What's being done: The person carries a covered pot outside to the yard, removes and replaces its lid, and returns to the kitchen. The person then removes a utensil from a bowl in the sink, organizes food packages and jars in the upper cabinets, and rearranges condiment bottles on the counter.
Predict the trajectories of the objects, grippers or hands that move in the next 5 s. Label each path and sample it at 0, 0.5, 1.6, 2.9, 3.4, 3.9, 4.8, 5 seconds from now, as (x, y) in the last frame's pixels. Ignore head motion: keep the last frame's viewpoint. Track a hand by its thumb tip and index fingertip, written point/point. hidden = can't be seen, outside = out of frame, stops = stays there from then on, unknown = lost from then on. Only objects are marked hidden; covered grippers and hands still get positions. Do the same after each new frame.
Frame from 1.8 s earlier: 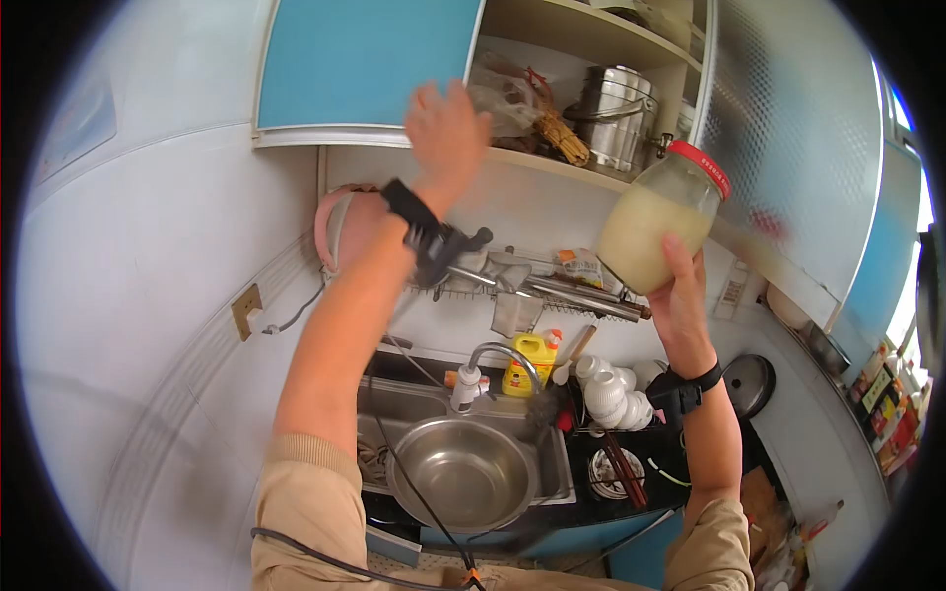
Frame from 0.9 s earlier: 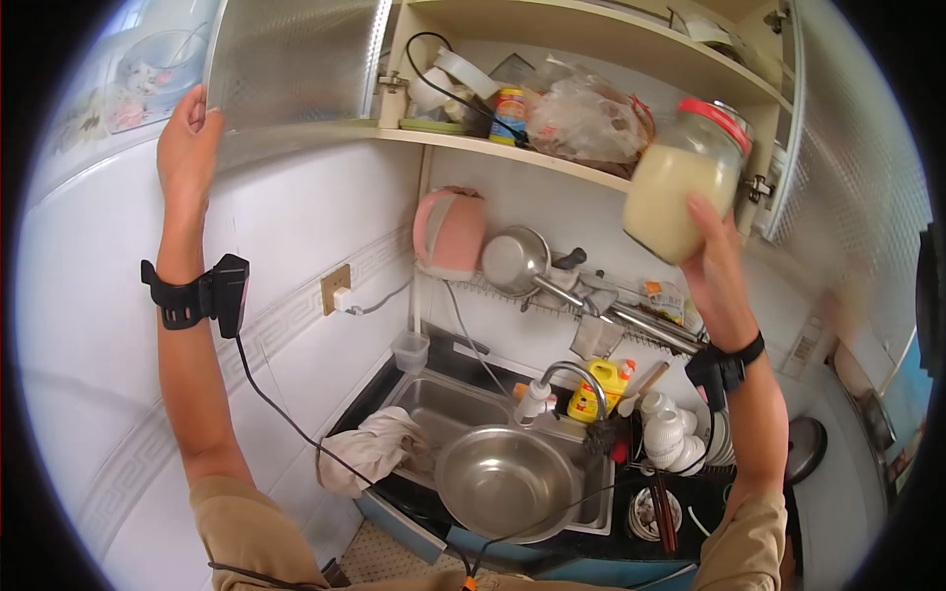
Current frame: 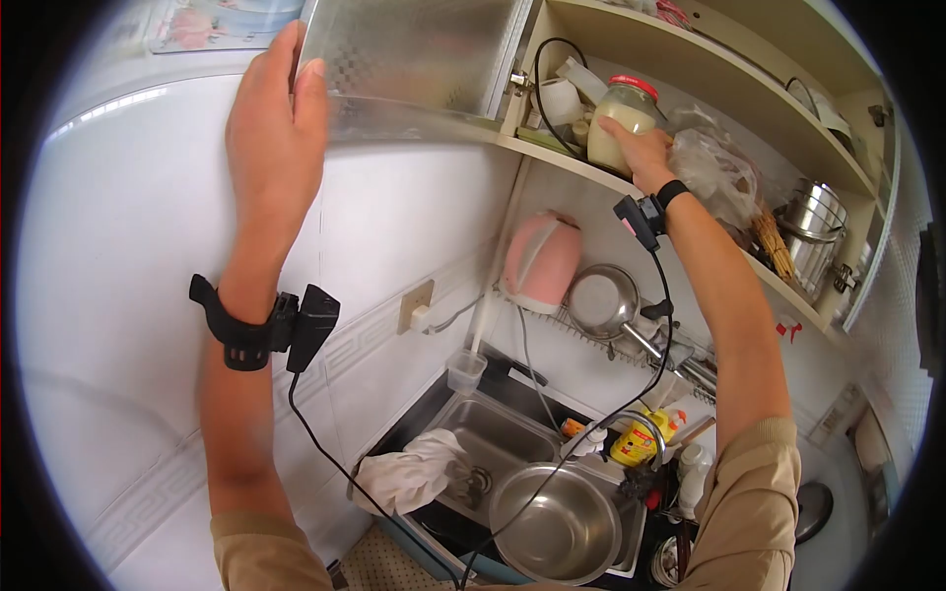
blue cabinet door: (411, 56) (405, 70) (749, 135) hidden hidden hidden hidden hidden
blue cabinet door: (896, 273) (896, 273) (915, 345) (869, 329) (869, 329) hidden hidden hidden
left hand: (313, 60)/(299, 27) (317, 63)/(305, 29) (737, 232)/(751, 183) unknown

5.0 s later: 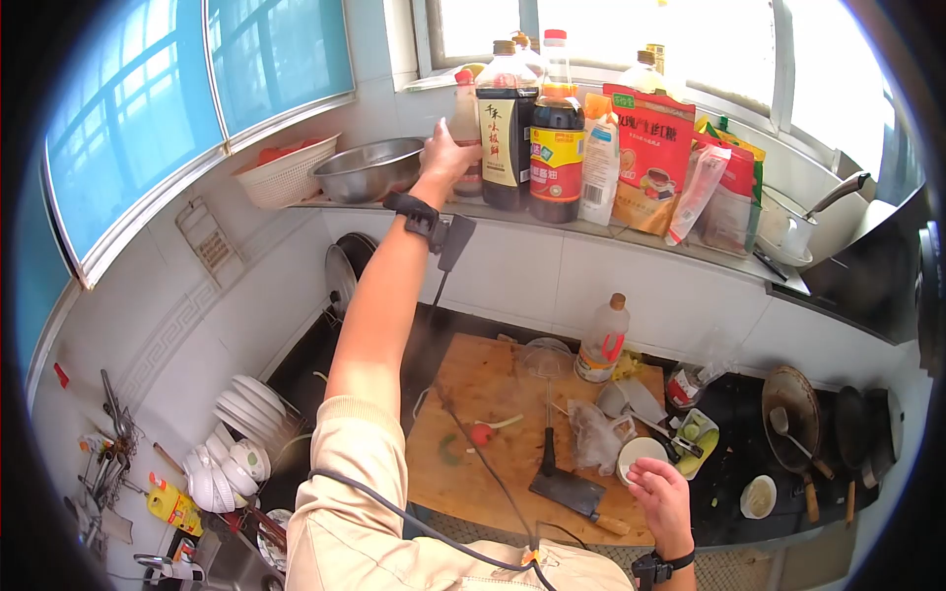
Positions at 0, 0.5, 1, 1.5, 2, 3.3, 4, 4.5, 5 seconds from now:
soy sauce jug with red cap and red-yellow label: (466, 133) (454, 134) (414, 187) (413, 215) (359, 169) (424, 144) stops
dark soy sauce bottle with cream label: (504, 130) (504, 130) (504, 130) (504, 130) (504, 130) (504, 130) (477, 124) (507, 132) (507, 132)
left hand: (476, 138)/(442, 117) (457, 145)/(450, 135) (381, 203)/(408, 184) (378, 235)/(402, 211) (376, 185)/(350, 154) (490, 162)/(452, 122) (489, 160)/(469, 131) (506, 72)/(504, 62) (528, 34)/(503, 10)
right hand: (647, 470)/(641, 458) (628, 460)/(622, 449) (590, 438)/(583, 422) (550, 429)/(541, 406) (592, 446)/(585, 432) (612, 458)/(607, 446) (640, 465)/(634, 454) (633, 456)/(627, 445) (659, 463)/(654, 453)

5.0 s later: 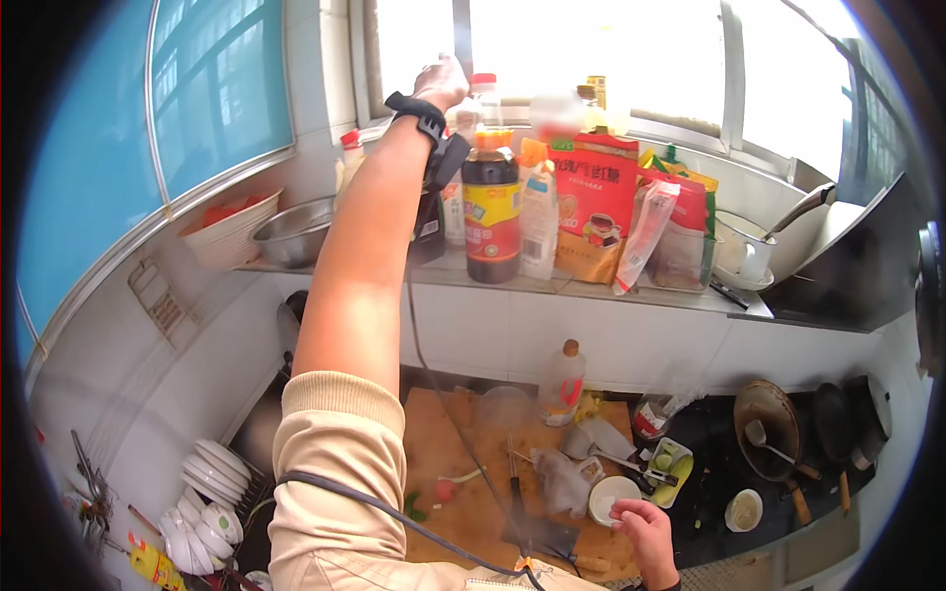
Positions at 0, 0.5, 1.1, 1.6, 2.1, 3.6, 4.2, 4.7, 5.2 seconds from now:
large clear bottle with red handle and green label: (454, 170) (446, 134) outside (588, 333) (702, 357) (764, 418) (751, 475) outside hidden
translucent whitish plastic bottle: hidden hidden hidden hidden hidden (703, 93) (733, 491) outside hidden
left hand: (461, 77)/(436, 53) (468, 52)/(463, 51) unknown
right hand: (627, 511)/(621, 501) (631, 514)/(623, 506) (627, 510)/(615, 501) (669, 508)/(656, 486) (721, 456)/(763, 375) (796, 467)/(772, 423) (735, 559)/(778, 488) unknown

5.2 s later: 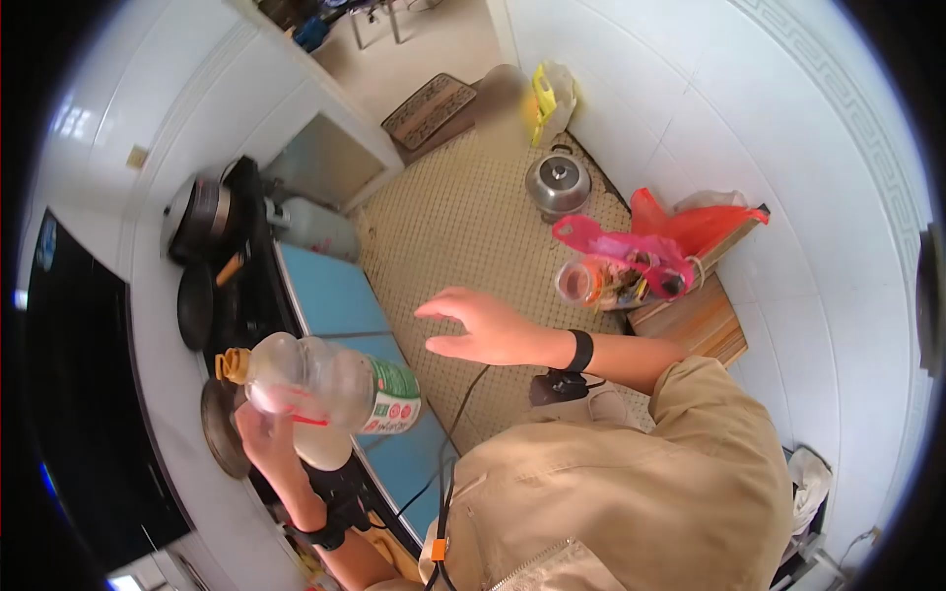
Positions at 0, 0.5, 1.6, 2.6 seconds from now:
large clear bottle with red handle and green label: (325, 384) (370, 164) (432, 33) (443, 39)
translucent whitish plastic bottle: (318, 440) (345, 199) (419, 37) (428, 39)
left hand: (277, 402)/(267, 395) (333, 159)/(328, 164) (417, 26)/(412, 28) (430, 32)/(430, 32)
right hand: (433, 346)/(422, 315) (483, 153)/(484, 151) (553, 89)/(562, 96) (511, 85)/(519, 88)

